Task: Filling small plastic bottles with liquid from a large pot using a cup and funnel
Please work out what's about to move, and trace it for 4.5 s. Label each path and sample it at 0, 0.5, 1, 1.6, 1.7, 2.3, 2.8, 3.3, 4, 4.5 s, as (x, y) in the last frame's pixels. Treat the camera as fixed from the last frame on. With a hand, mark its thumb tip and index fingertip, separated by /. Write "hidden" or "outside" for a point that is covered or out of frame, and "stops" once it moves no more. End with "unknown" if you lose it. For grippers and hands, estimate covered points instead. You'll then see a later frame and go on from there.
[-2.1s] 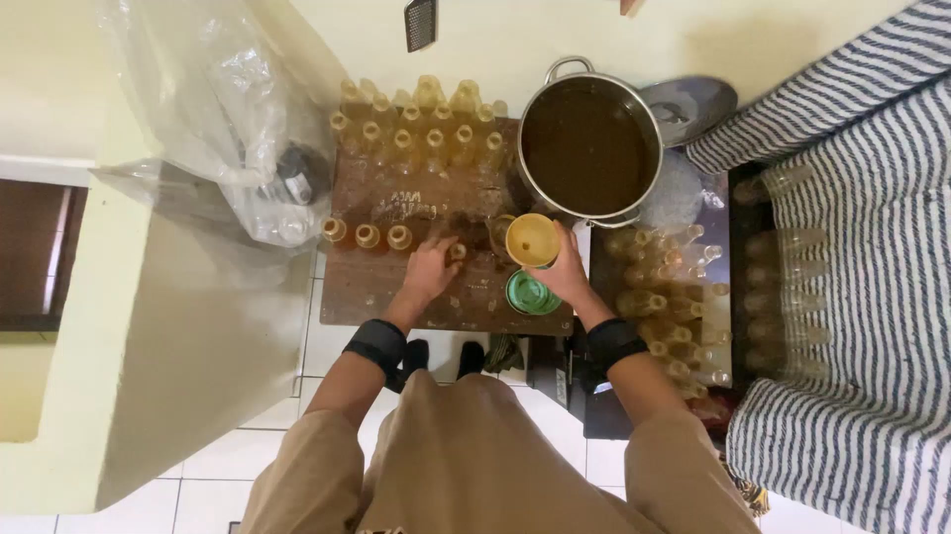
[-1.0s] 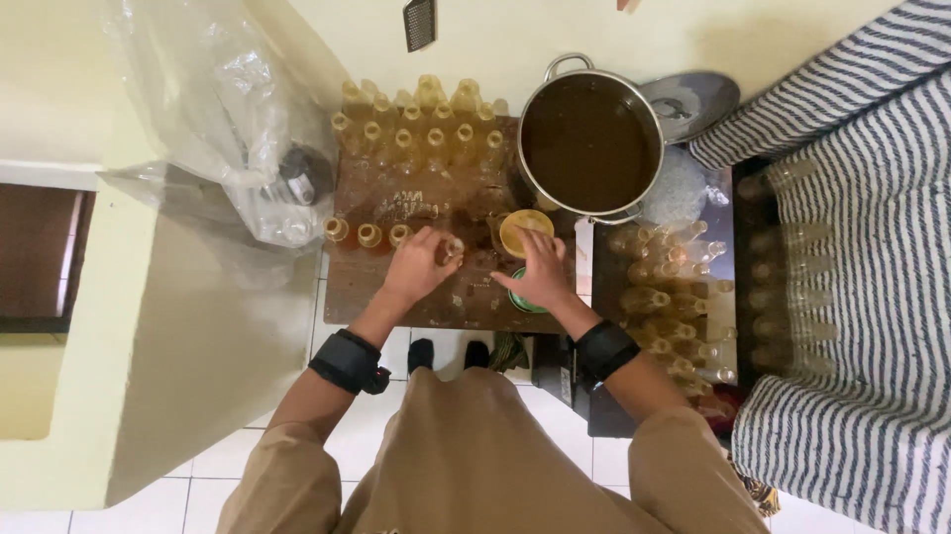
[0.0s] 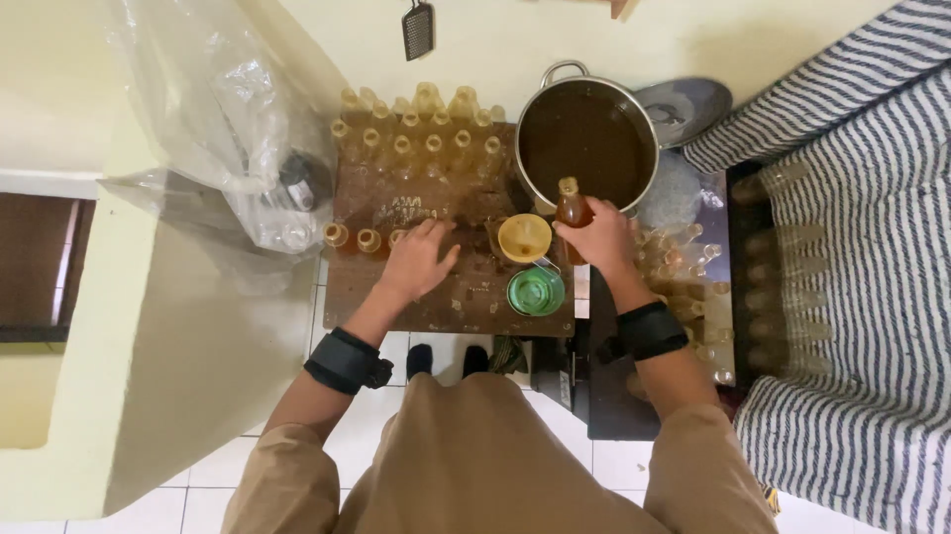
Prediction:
small plastic bottle: (574, 212) (583, 219) (581, 218) (532, 217) (511, 225) (440, 239) (433, 241) stops
small plastic bottle: (404, 154) (404, 154) (404, 154) (404, 154) (404, 154) (404, 154) (404, 154) (404, 154) (405, 154) (389, 172)
left hand: (455, 250)/(449, 225) (442, 251)/(439, 230) (440, 252)/(439, 231) (437, 249)/(436, 226) (431, 248)/(430, 225) (393, 249)/(395, 222) (402, 243)/(400, 228) (413, 199)/(397, 165) (396, 179)/(399, 158) (396, 182)/(381, 151)
right hand: (556, 226)/(577, 200) (567, 226)/(593, 210) (565, 225)/(589, 211) (521, 238)/(540, 201) (500, 246)/(517, 209) (430, 258)/(439, 226) (428, 259)/(436, 228) (429, 254)/(447, 206) (470, 241)/(474, 218) (506, 266)/(545, 209)

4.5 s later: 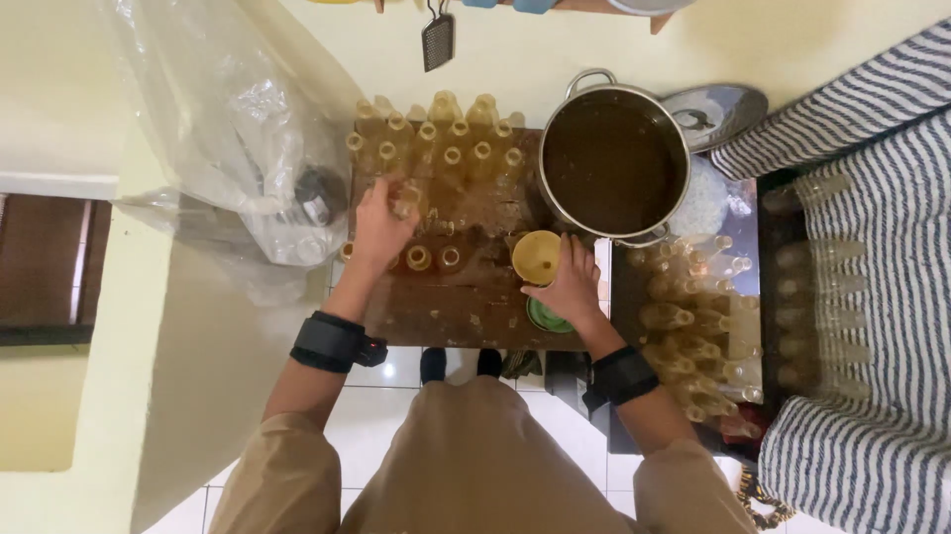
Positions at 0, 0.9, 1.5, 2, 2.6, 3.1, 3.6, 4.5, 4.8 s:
yellow plastic funnel: (538, 257) (554, 257) (518, 259) (497, 275) (489, 278) (496, 277) stops
small plastic bottle: (407, 199) (437, 262) (480, 280) hidden hidden hidden hidden hidden hidden
small wire-handled strainer: hidden hidden hidden (523, 256) (523, 254) (523, 251) (538, 238) (463, 211) (472, 230)
translucent plastic measuring cup: hidden (549, 274) (537, 275) (529, 263) (532, 261) stops
left hand: (414, 209)/(399, 178) (443, 273)/(439, 244) (494, 284)/(485, 247) (480, 285)/(475, 262) (477, 287)/(478, 271) (487, 291)/(482, 271) (468, 306)/(465, 274) (485, 259)/(494, 251) (455, 267)/(464, 271)
right hand: (526, 291)/(566, 233) (544, 283)/(571, 239) (517, 290)/(544, 227) (541, 277)/(557, 251) (560, 285)/(565, 274) (565, 280)/(563, 280) (583, 277)/(577, 276) (509, 283)/(504, 274) (562, 276)/(567, 262)

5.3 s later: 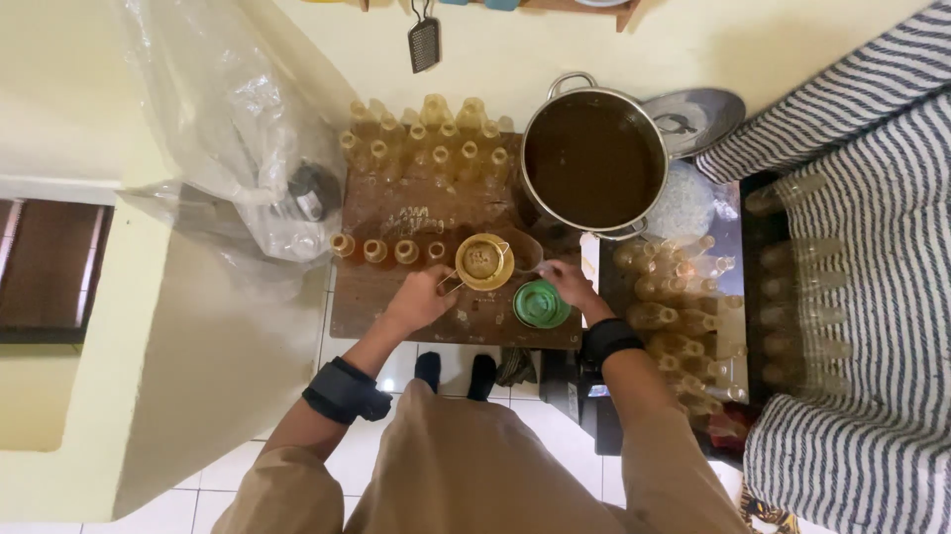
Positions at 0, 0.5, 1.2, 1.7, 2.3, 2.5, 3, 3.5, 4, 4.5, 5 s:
translucent plastic measuring cup: (522, 251) (555, 248) (616, 173) (607, 175) (577, 165) (585, 167) (596, 172) (602, 169) (587, 178) (569, 245) (571, 276)
right hand: (541, 271)/(543, 263) (587, 270)/(580, 270) (622, 204)/(630, 201) (591, 207)/(601, 206) (608, 183)/(600, 192) (614, 183)/(612, 189) (624, 184)/(626, 186) (636, 183)/(631, 194) (629, 197)/(629, 207) (620, 251)/(621, 258) (621, 276)/(623, 286)

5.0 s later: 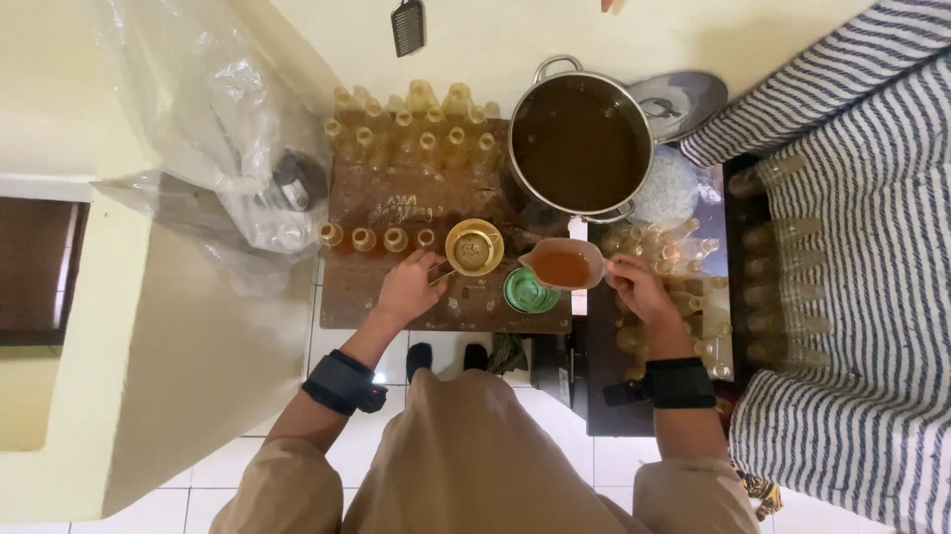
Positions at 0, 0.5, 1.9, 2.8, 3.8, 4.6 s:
translucent plastic measuring cup: (563, 264) (566, 265) (528, 246) (519, 243) stops
right hand: (613, 263)/(615, 272) (615, 263)/(614, 272) (567, 244)/(569, 252) (549, 242)/(558, 243) (538, 242)/(550, 238) (529, 246)/(545, 248)

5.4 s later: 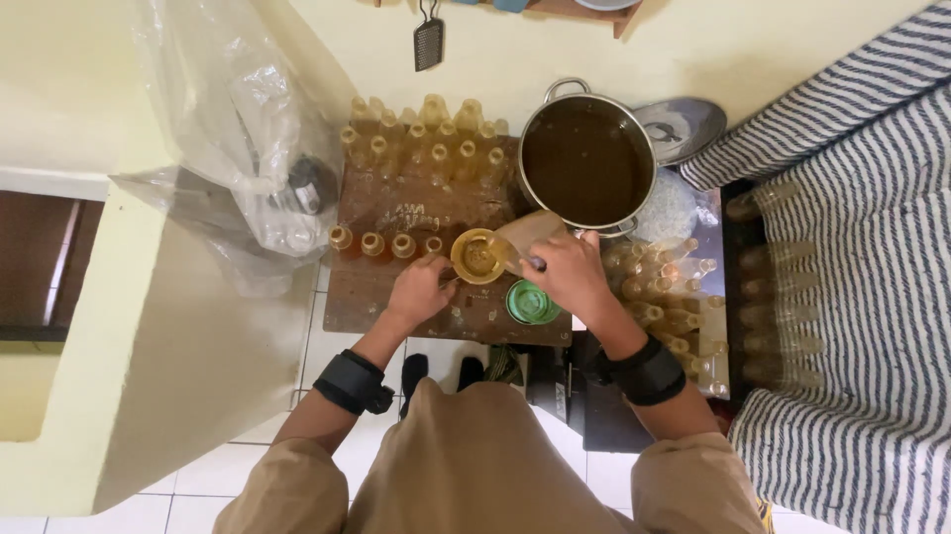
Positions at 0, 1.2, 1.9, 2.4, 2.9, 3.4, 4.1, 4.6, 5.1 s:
translucent plastic measuring cup: (529, 240) (619, 169) (579, 173) (594, 159) (600, 165) (605, 174) (605, 173) (598, 172) (587, 222)
right hand: (524, 263)/(539, 265) (609, 196)/(616, 204) (576, 190)/(583, 195) (626, 182)/(617, 193) (626, 185)/(623, 194) (618, 193)/(627, 196) (622, 195)/(630, 196) (642, 188)/(644, 209) (640, 228)/(646, 244)

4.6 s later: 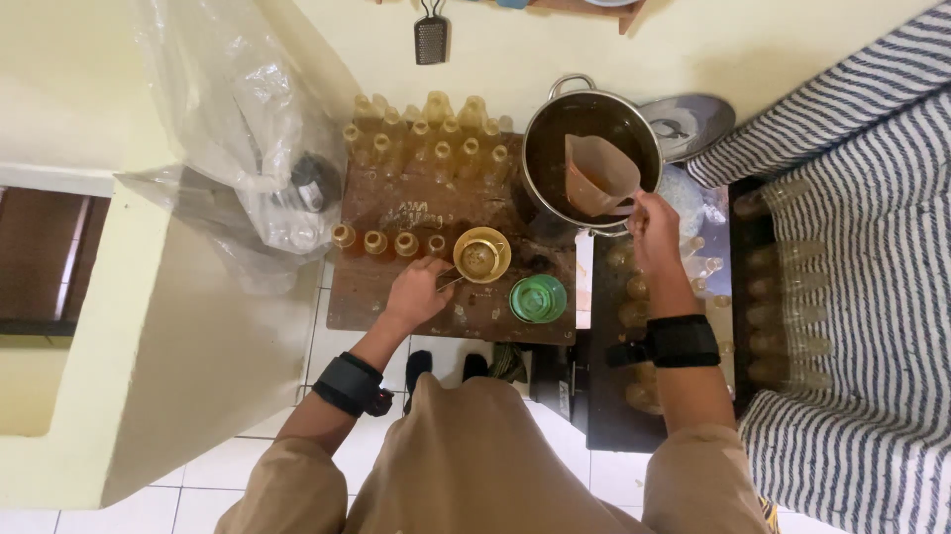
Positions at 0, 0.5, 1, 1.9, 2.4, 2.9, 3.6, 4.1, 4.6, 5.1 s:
translucent plastic measuring cup: (600, 175) (590, 225) (560, 249) (527, 244) (528, 243) (529, 242) (527, 242) (571, 180) (613, 174) (590, 177)
right hand: (645, 191)/(646, 213) (643, 232)/(648, 248) (609, 251)/(610, 263) (542, 249)/(555, 244) (536, 251)/(551, 251) (533, 253)/(549, 253) (523, 263)/(540, 265) (610, 204)/(607, 209) (599, 204)/(606, 202) (577, 204)/(585, 204)

